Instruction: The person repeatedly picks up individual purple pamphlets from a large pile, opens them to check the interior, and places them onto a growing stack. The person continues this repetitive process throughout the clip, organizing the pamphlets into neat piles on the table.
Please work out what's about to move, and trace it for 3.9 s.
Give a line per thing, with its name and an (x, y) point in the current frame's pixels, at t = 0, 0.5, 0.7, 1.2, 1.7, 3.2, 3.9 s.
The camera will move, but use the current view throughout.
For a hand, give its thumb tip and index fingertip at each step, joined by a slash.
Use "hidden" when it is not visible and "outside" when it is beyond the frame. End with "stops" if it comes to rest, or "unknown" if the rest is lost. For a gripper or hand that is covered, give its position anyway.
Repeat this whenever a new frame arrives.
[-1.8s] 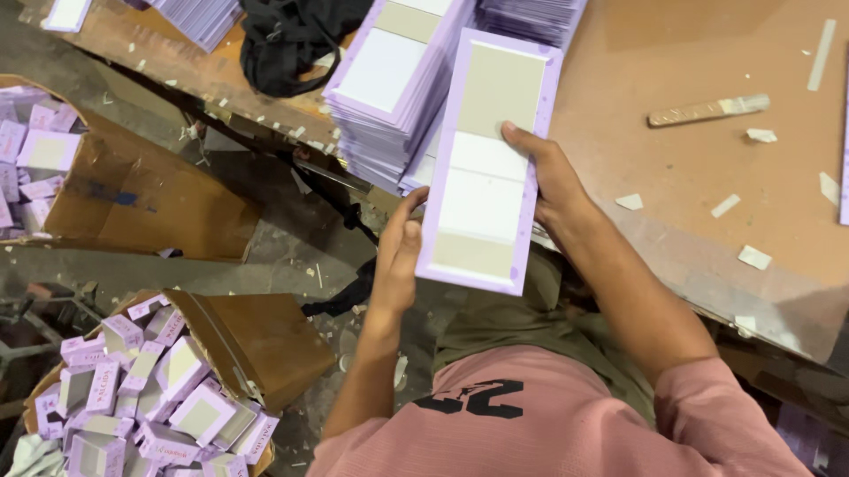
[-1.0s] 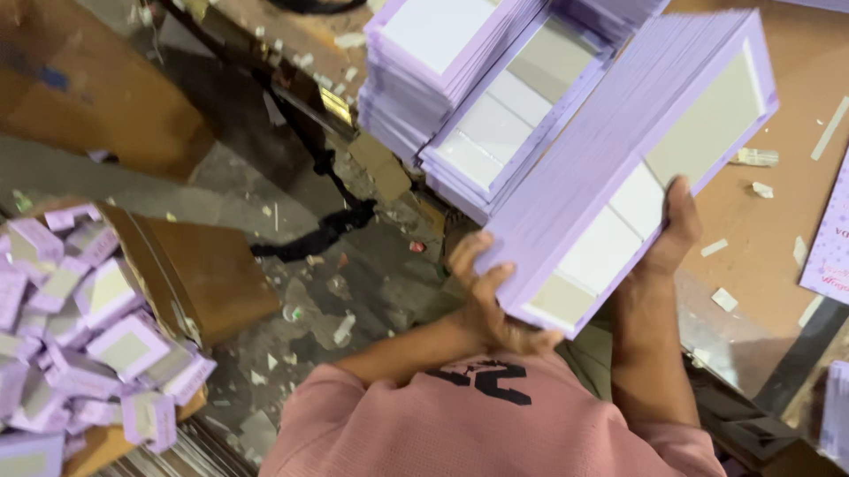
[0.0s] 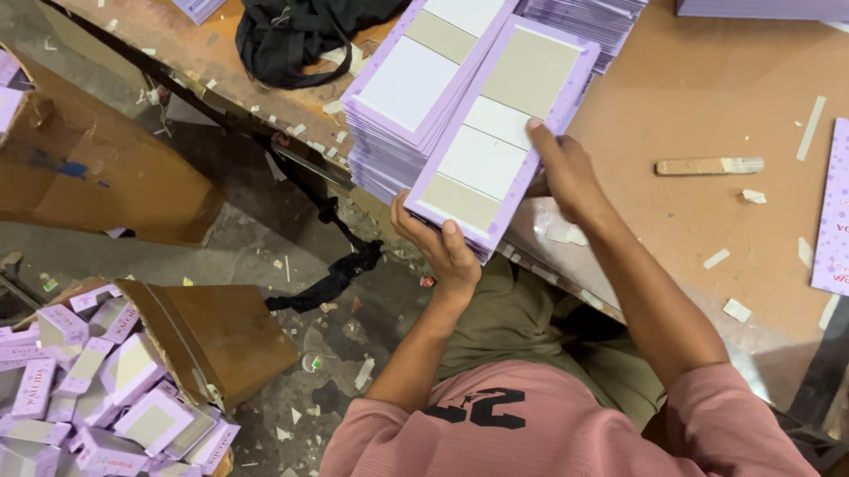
stack of purple pamphlets with grey and white panels: (501, 135) (498, 144) (467, 142) (627, 177) stops
left hand: (452, 221)/(408, 191) (441, 229)/(407, 189) (411, 233)/(383, 201) (723, 295)/(708, 261) outside outside (826, 339)/outside
right hand: (530, 125)/(522, 146) (522, 188)/(542, 162) (530, 198)/(526, 169) outside outside outside (816, 343)/(830, 326)

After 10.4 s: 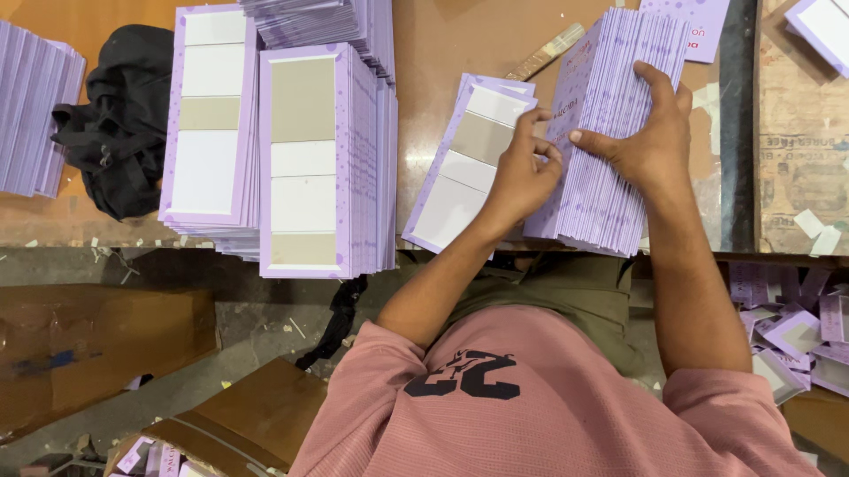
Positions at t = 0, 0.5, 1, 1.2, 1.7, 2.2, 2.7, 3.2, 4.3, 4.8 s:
thick bundle of purple dotted pamphlets: (613, 133) (610, 133) (611, 136) (609, 136) (609, 137) (610, 136) (611, 115) (598, 142) (601, 142) (606, 143)
purple pamphlet with white panels: hidden hidden (522, 139) (483, 165) (461, 172) (461, 172) hidden hidden hidden hidden
purple pamphlet with a grey band: hidden hidden hidden (564, 140) (567, 132) (537, 112) (512, 145) (459, 160) (469, 158) (469, 158)
left hand: (564, 162)/(547, 116) (568, 159)/(539, 107) (493, 156)/(484, 109) (463, 174)/(446, 130) (563, 161)/(542, 117) (512, 200)/(519, 154) (471, 176)/(478, 160) (425, 136)/(438, 114) (560, 161)/(543, 112) (541, 147)/(518, 97)
right hand: (573, 141)/(642, 71) (569, 141)/(638, 69) (570, 142)/(636, 77) (570, 143)/(636, 74) (568, 145)/(634, 75) (566, 148)/(632, 75) (577, 134)/(627, 73) (561, 147)/(625, 77) stops

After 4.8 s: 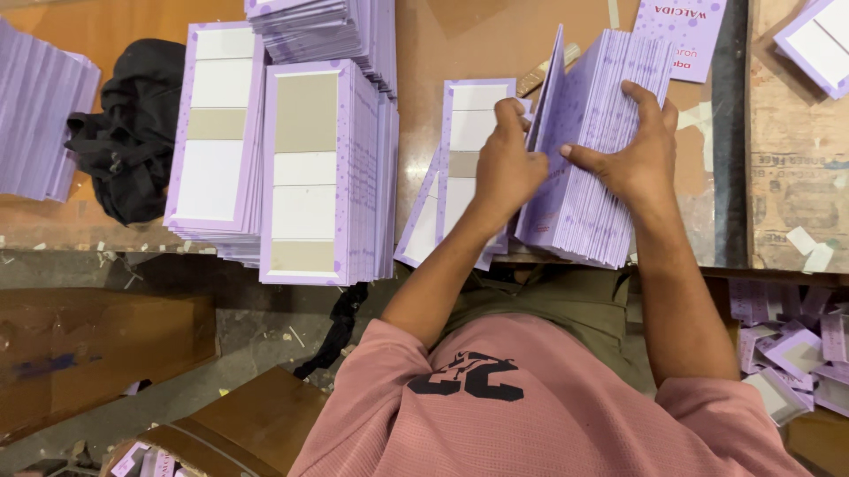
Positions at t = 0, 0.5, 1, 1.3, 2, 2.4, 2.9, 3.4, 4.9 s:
purple pamphlet with two grey bands: (544, 119) (535, 127) (473, 168) (468, 171) (468, 171) (468, 171) (468, 171) hidden hidden
purple pamphlet with a grey end panel: hidden hidden (553, 148) (549, 144) (559, 139) (559, 134) (541, 127) (470, 153) (455, 219)
left hand: (543, 153)/(520, 105) (525, 154)/(513, 123) (456, 170)/(426, 133) (559, 172)/(536, 125) (559, 174)/(533, 129) (565, 171)/(540, 121) (472, 146)/(475, 129) (460, 120)/(466, 100) (427, 104)/(436, 78)

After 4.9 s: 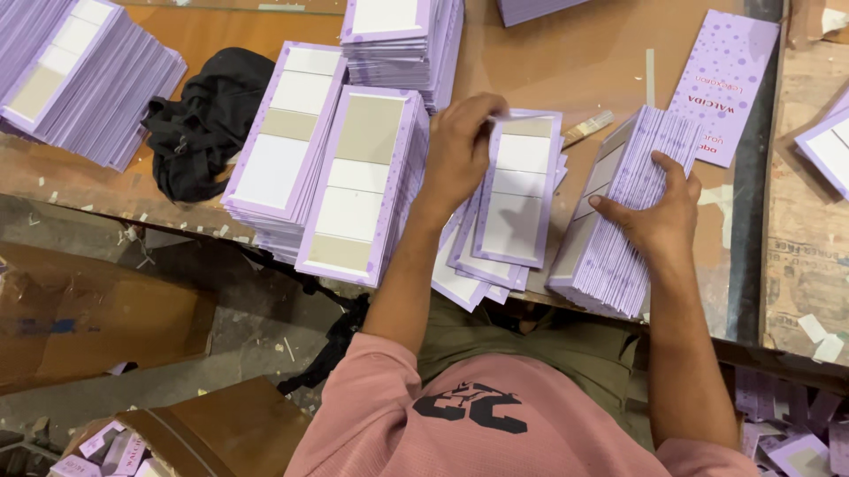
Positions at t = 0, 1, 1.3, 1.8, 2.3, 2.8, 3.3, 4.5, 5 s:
purple pamphlet with white panels: (496, 119) (496, 86) (494, 127) (499, 182) (510, 186) stops
purple pamphlet with grey and white panels: hidden (603, 191) (602, 196) (598, 199) (602, 195) (606, 185) (603, 182) (595, 174) (547, 177)
left hand: (489, 132)/(503, 112) (484, 110)/(485, 106) (454, 134)/(458, 133) (468, 213)/(465, 194) (538, 268)/(535, 275) (597, 229)/(587, 212) (592, 220)/(580, 199) (561, 237)/(567, 206) (542, 239)/(538, 196)
right hand: (594, 204)/(661, 159) (602, 202)/(670, 159) (602, 204)/(669, 159) (601, 204)/(671, 160) (616, 195)/(668, 155) (613, 194)/(657, 160) (613, 194)/(657, 161) (619, 204)/(658, 168) (614, 198)/(653, 164)

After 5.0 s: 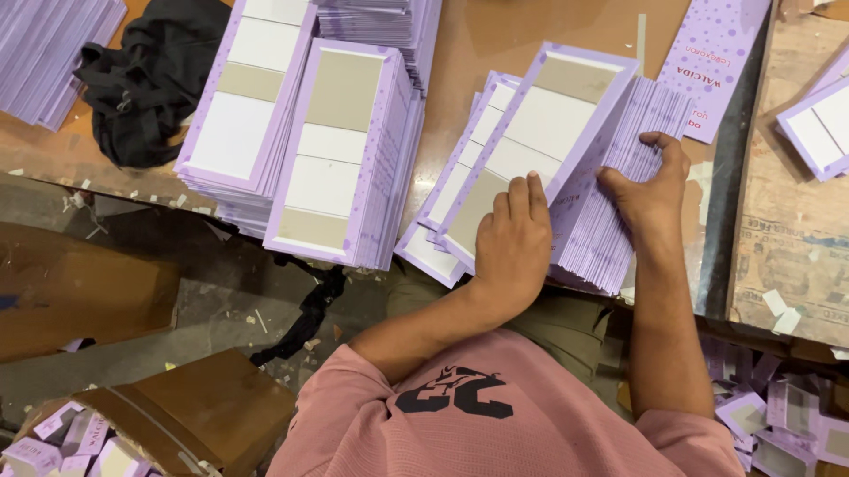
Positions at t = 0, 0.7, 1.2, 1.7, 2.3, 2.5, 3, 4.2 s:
purple pamphlet with grey and white panels: (537, 152) (489, 167) (489, 167) (489, 167) (489, 167) (489, 167) hidden hidden
purple pamphlet with a large grey panel: hidden hidden hidden (543, 162) (476, 110) (466, 125) (466, 152) (474, 164)
purple pamphlet with grey and white panels: hidden hidden hidden hidden (586, 173) (587, 174) (585, 173) (532, 103)
left hand: (528, 218)/(526, 172) (581, 205)/(571, 155) (577, 196)/(566, 175) (519, 177)/(519, 153) (472, 132)/(464, 119) (444, 155)/(433, 136) (447, 225)/(440, 210) (510, 211)/(511, 174)

